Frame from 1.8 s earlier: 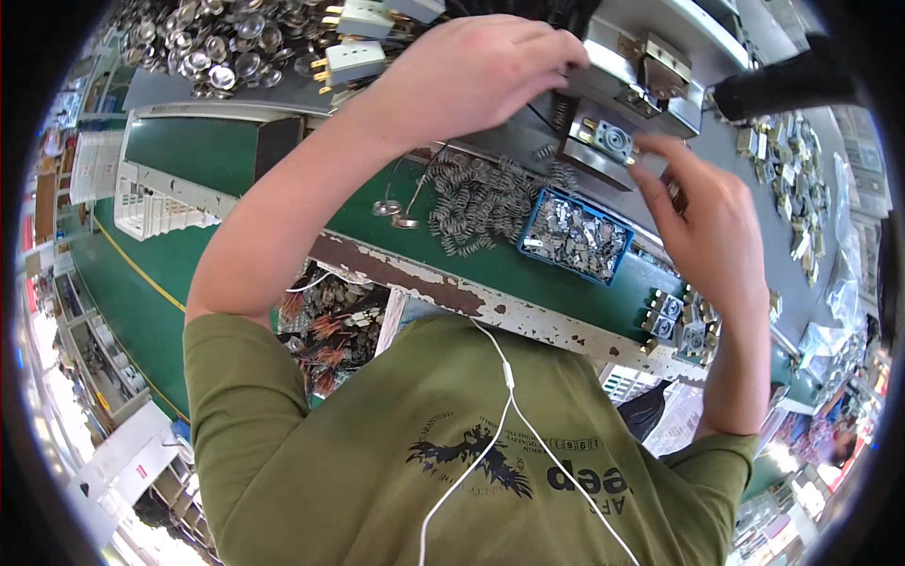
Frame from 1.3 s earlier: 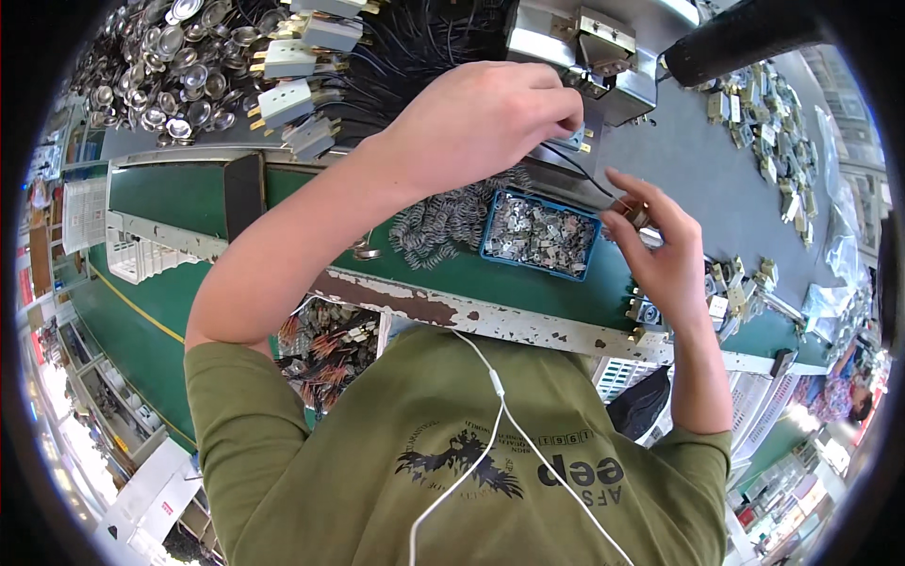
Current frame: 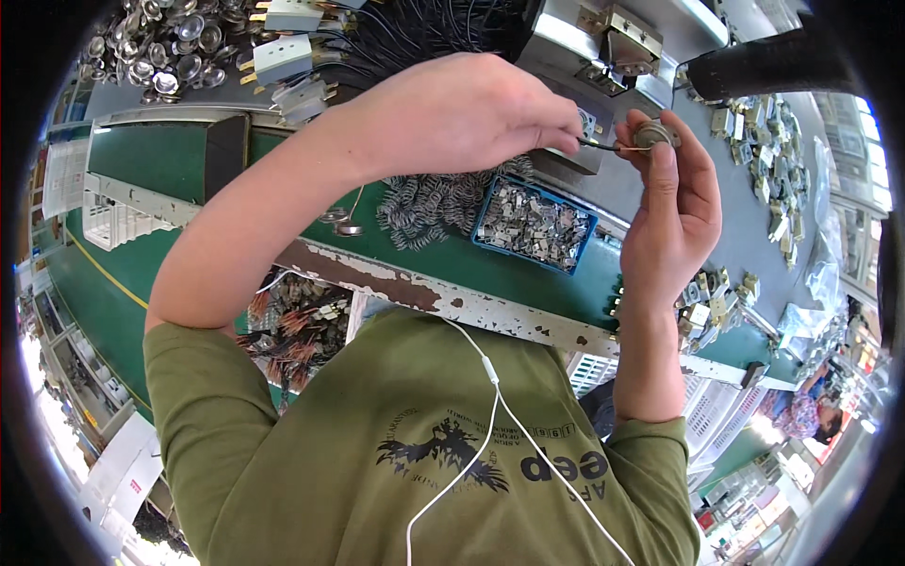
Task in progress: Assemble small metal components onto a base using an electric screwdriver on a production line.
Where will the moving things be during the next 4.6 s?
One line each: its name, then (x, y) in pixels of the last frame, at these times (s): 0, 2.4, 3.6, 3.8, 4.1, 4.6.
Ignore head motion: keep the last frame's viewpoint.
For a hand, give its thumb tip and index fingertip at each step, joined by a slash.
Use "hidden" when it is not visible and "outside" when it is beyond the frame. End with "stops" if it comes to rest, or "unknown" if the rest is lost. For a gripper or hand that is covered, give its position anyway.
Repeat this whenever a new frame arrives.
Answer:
black electric screwdriver: (771, 65) (785, 90) (829, 76) hidden (792, 85) (774, 51)
round metal capsule with black-sleeved tube: (652, 137) (570, 116) stops
left hand: (553, 143)/(564, 134) (545, 124)/(561, 106) (539, 124)/(566, 109) (547, 135)/(565, 111) stops

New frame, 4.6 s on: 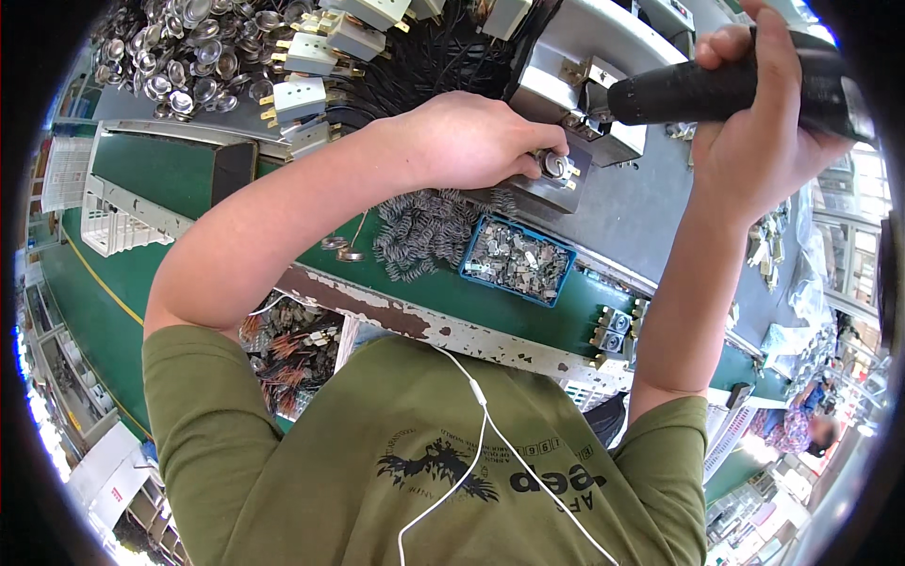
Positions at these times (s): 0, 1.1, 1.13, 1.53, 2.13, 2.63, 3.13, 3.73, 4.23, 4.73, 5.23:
black electric screwdriver: (742, 88) (717, 146) (716, 146) (705, 141) (705, 151) (699, 151) (686, 133) (763, 190) (792, 162) (806, 181) (783, 139)
assembled thermostat with black lead: hidden hidden hidden hidden hidden hidden hidden hidden (600, 100) (573, 31) (537, 10)
left hand: (533, 175)/(550, 154) (533, 170)/(549, 148) (534, 170)/(549, 148) (539, 167)/(559, 145) (537, 167)/(554, 146) (541, 166)/(552, 144) (538, 167)/(547, 147) (510, 267)/(509, 260) (533, 266)/(538, 258) (482, 104)/(542, 58) (487, 102)/(508, 74)
right hand: (776, 23)/(764, 10) (740, 66)/(737, 46) (739, 67)/(736, 48) (741, 69)/(734, 51) (745, 73)/(728, 48) (729, 85)/(718, 55) (725, 102)/(722, 80) (829, 166)/(837, 149) (832, 89)/(835, 91) (849, 150)/(845, 135) (806, 82)/(834, 104)

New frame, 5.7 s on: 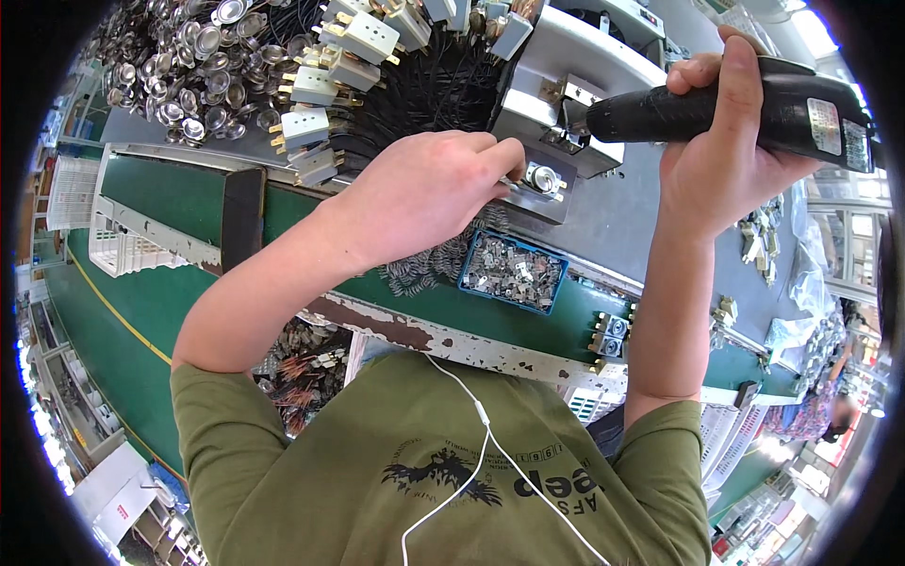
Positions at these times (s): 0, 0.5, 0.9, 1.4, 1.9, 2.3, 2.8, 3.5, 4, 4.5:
black electric screwdriver: (733, 110) (704, 84) (712, 154) (677, 115) (624, 105) (612, 106) (740, 137) (697, 91) stops
grey thermostat base with brass terminals: (540, 181) (540, 181) (540, 181) (540, 181) (540, 181) (540, 181) (556, 194) (392, 66) (537, 90) (579, 156)
round metal capsule with black-sleeved tube: (544, 177) (544, 177) (544, 177) (544, 177) (544, 177) (544, 177) (559, 188) (545, 131) (531, 85) (575, 154)
left hand: (502, 192)/(497, 176) (504, 188)/(501, 173) (520, 191)/(520, 176) (514, 191)/(517, 180) (520, 184)/(515, 158) (520, 188)/(513, 164) (526, 205)/(548, 181) (412, 70)/(416, 37) (465, 195)/(467, 186) (471, 209)/(471, 191)
right hand: (729, 49)/(778, 67) (667, 21)/(722, 14) (667, 64)/(706, 50) (607, 57)/(697, 42) (583, 40)/(613, 20) (559, 48)/(600, 14) (723, 70)/(782, 58) (690, 208)/(766, 190) (655, 255)/(670, 217) (537, 245)/(533, 196)

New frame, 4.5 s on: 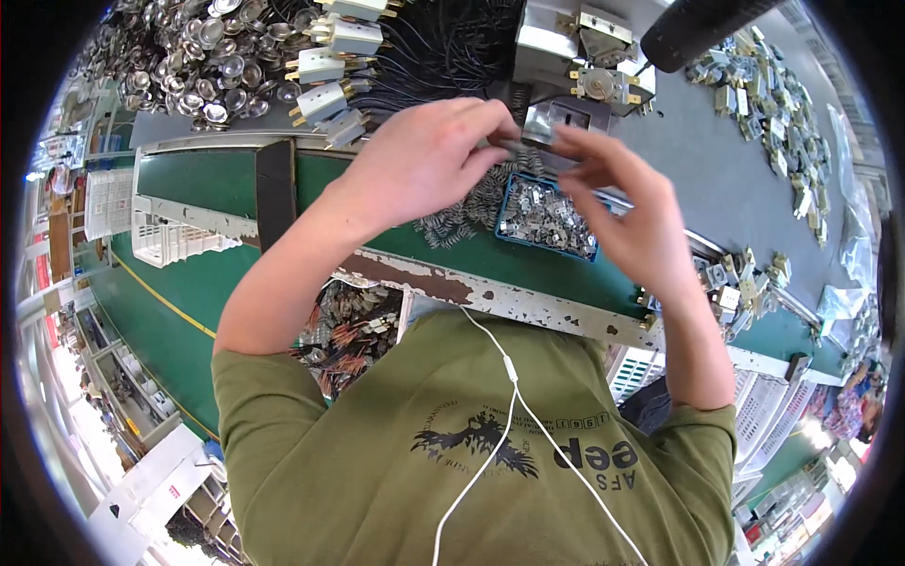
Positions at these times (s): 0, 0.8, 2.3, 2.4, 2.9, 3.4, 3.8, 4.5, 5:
grey thermostat base with brass terminals: hidden hidden hidden hidden (750, 262) (745, 217) (582, 126) (561, 115) (568, 118)
small coil spring: hidden hidden hidden hidden hidden (512, 125) (383, 84) (404, 111) (388, 116)
left hand: (500, 153)/(498, 134) (499, 144)/(494, 129) (447, 114)/(457, 85) (458, 108)/(469, 82) (480, 93)/(510, 73) (509, 135)/(518, 113) (393, 98)/(396, 65) (409, 121)/(415, 96) (390, 126)/(402, 97)
right hand: (573, 187)/(563, 133) (536, 158)/(537, 148) (496, 99)/(471, 56) (570, 127)/(547, 81) (742, 262)/(760, 236) (758, 222)/(761, 179) (594, 143)/(594, 110) (584, 131)/(578, 109) (409, 206)/(443, 150)

